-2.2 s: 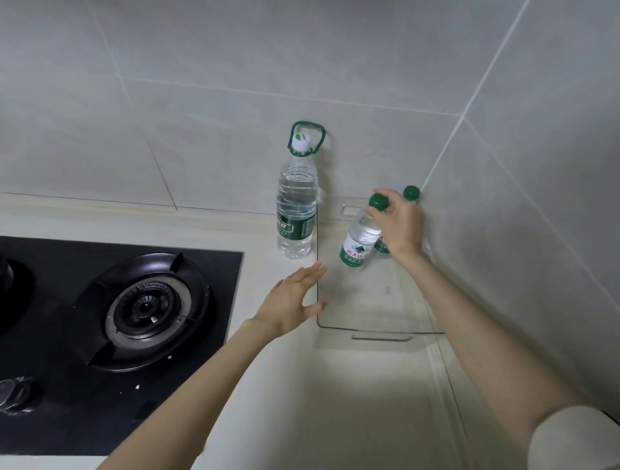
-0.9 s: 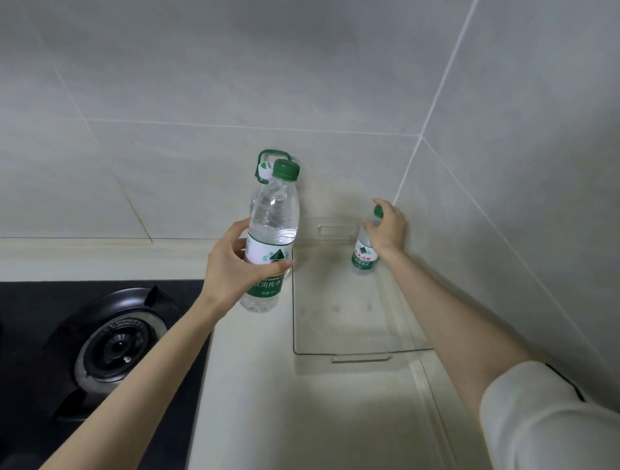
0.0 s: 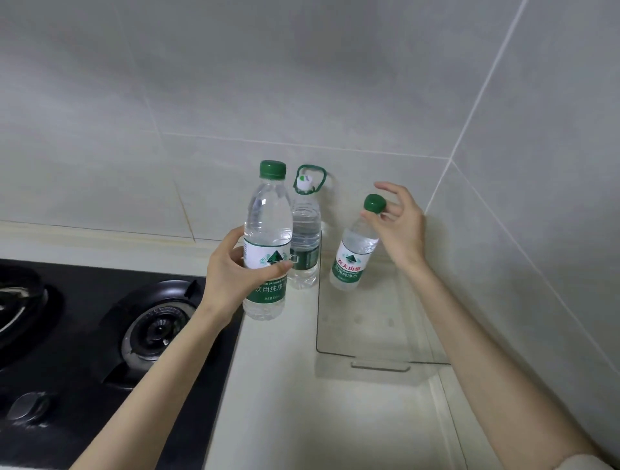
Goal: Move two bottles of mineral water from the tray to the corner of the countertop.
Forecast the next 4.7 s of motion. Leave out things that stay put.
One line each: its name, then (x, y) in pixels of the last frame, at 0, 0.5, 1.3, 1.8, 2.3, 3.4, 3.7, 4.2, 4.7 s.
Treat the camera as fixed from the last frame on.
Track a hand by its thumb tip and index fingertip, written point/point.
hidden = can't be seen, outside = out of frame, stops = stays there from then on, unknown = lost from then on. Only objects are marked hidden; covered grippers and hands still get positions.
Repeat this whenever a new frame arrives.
small green-capped water bottle: (267, 242) (130, 280) hidden hidden hidden hidden hidden hidden hidden
small green-capped water bottle: (356, 245) (237, 268) hidden hidden hidden hidden hidden hidden hidden
left hand: (289, 266)/(265, 233) (168, 316)/(115, 277) unknown
right hand: (361, 214)/(375, 187) (224, 217)/(224, 181) unknown

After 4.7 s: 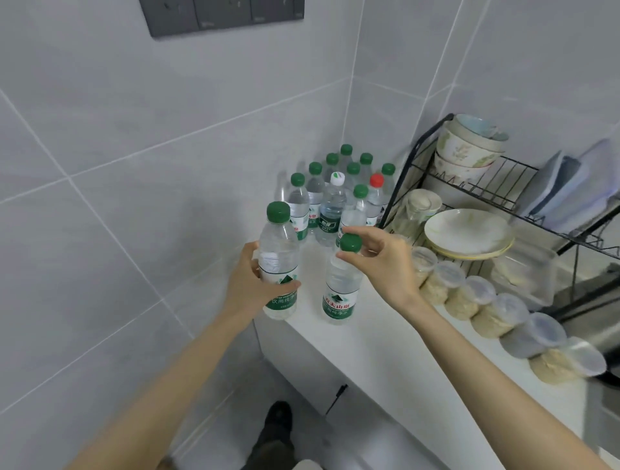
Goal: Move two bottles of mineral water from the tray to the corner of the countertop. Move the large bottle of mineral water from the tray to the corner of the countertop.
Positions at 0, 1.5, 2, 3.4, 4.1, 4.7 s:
small green-capped water bottle: (279, 262) (292, 234) (309, 228) (315, 220) stops
small green-capped water bottle: (343, 279) (334, 237) (342, 236) (337, 235) stops
left hand: (299, 286)/(270, 252) (299, 212)/(298, 200) (314, 201)/(313, 197) (319, 185)/(323, 166) (315, 241)/(317, 225) (328, 419)/(348, 393)
right hand: (339, 254)/(343, 232) (331, 215)/(333, 201) (339, 215)/(344, 201) (360, 204)/(367, 180) (402, 255)/(408, 238) outside/(446, 449)

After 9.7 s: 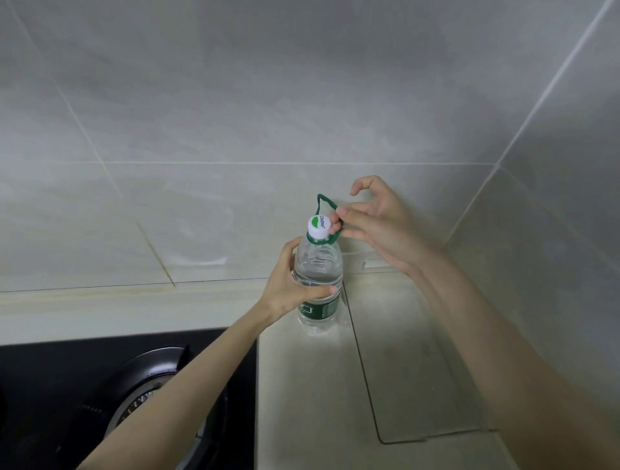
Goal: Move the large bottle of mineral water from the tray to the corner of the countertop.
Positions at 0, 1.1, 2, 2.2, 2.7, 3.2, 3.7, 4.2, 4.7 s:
large water bottle with green handle: (319, 277) outside hidden hidden hidden hidden hidden hidden hidden
left hand: (332, 294)/(310, 247) outside unknown
right hand: (339, 213)/(349, 197) outside/(247, 441) unknown

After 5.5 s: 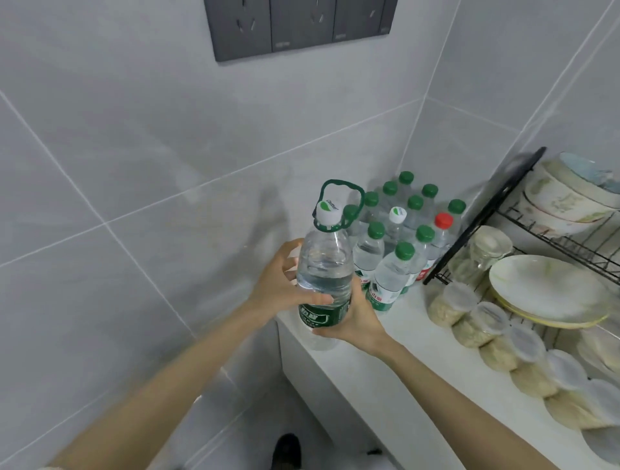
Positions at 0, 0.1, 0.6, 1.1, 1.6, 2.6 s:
large water bottle with green handle: (325, 279) (323, 273) (329, 269) (332, 271) (330, 263) (328, 243)
left hand: (330, 302)/(308, 242) (329, 298)/(310, 240) (330, 294)/(323, 237) (327, 266)/(320, 222) (325, 259)/(318, 207) (326, 248)/(323, 200)
right hand: (316, 333)/(335, 276) (315, 325)/(335, 269) (318, 314)/(340, 270) (347, 279)/(354, 243) (328, 273)/(350, 228) (327, 251)/(342, 200)

